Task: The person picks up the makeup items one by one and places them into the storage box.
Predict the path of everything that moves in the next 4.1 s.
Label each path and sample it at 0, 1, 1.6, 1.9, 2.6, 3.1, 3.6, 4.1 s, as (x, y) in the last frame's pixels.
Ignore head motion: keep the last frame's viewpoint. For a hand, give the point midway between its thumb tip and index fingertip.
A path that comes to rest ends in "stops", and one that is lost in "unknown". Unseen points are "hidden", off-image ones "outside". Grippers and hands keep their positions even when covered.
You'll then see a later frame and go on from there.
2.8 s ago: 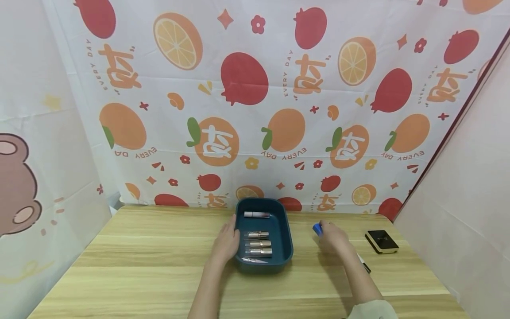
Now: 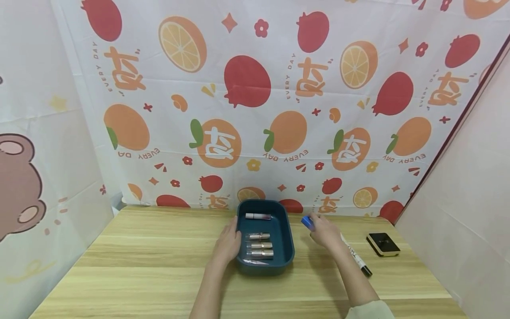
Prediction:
blue and pink gradient lipstick: (309, 223) (305, 221) (305, 220) (305, 221) (302, 216) (298, 214) (291, 213) (285, 213)
right hand: (297, 225) (291, 221) (291, 221) (291, 222) (287, 218) (284, 216) (277, 216) (271, 215)

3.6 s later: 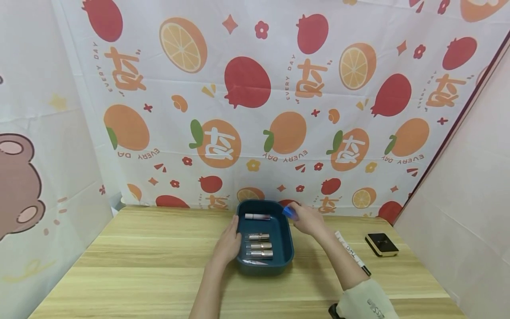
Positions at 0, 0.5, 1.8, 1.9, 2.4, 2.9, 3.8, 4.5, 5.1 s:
blue and pink gradient lipstick: (291, 214) (284, 213) (270, 214) (267, 213) (262, 212) (260, 212) (257, 217) (256, 223) (255, 226)
right hand: (276, 216) (270, 215) (257, 215) (255, 214) (250, 213) (247, 213) (244, 219) (242, 223) (241, 226)

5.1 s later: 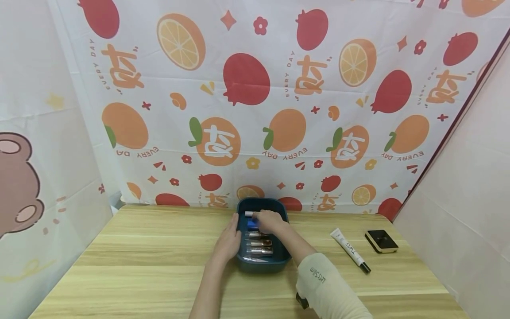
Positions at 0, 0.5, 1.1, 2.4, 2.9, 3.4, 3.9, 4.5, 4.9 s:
right hand: (241, 224) (241, 224) (243, 221) (254, 215) (260, 216) (265, 217) (271, 217) (282, 218) (291, 221)

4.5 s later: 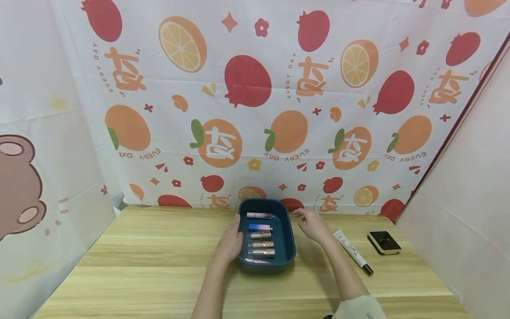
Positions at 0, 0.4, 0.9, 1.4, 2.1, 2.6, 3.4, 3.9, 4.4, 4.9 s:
right hand: (283, 219) (293, 222) (301, 223) (311, 225) (326, 230) (334, 235) (342, 249) (341, 255) stops

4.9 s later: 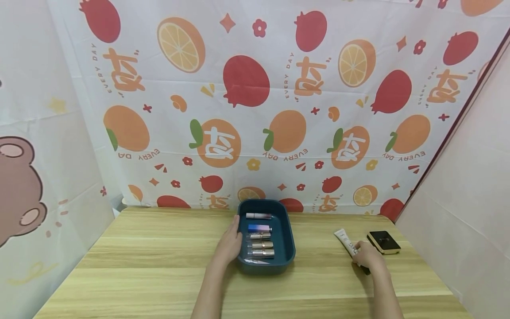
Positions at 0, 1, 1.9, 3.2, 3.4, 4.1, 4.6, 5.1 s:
white cosmetic tube with black cap: (352, 250) (347, 244) (339, 239) (333, 234) (333, 234) (330, 234) (328, 233) (326, 230)
right hand: (343, 256) (337, 250) (329, 245) (322, 241) (321, 240) (317, 238) stops

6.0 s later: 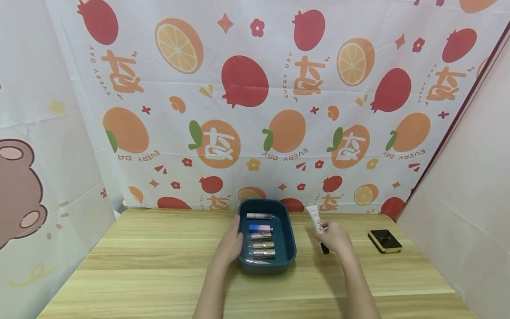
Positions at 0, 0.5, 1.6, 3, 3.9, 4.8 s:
white cosmetic tube with black cap: (319, 228) (310, 227) (297, 227) (284, 235) (277, 243) (278, 243)
right hand: (307, 233) (298, 232) (284, 232) (270, 238) (266, 238) (272, 229)

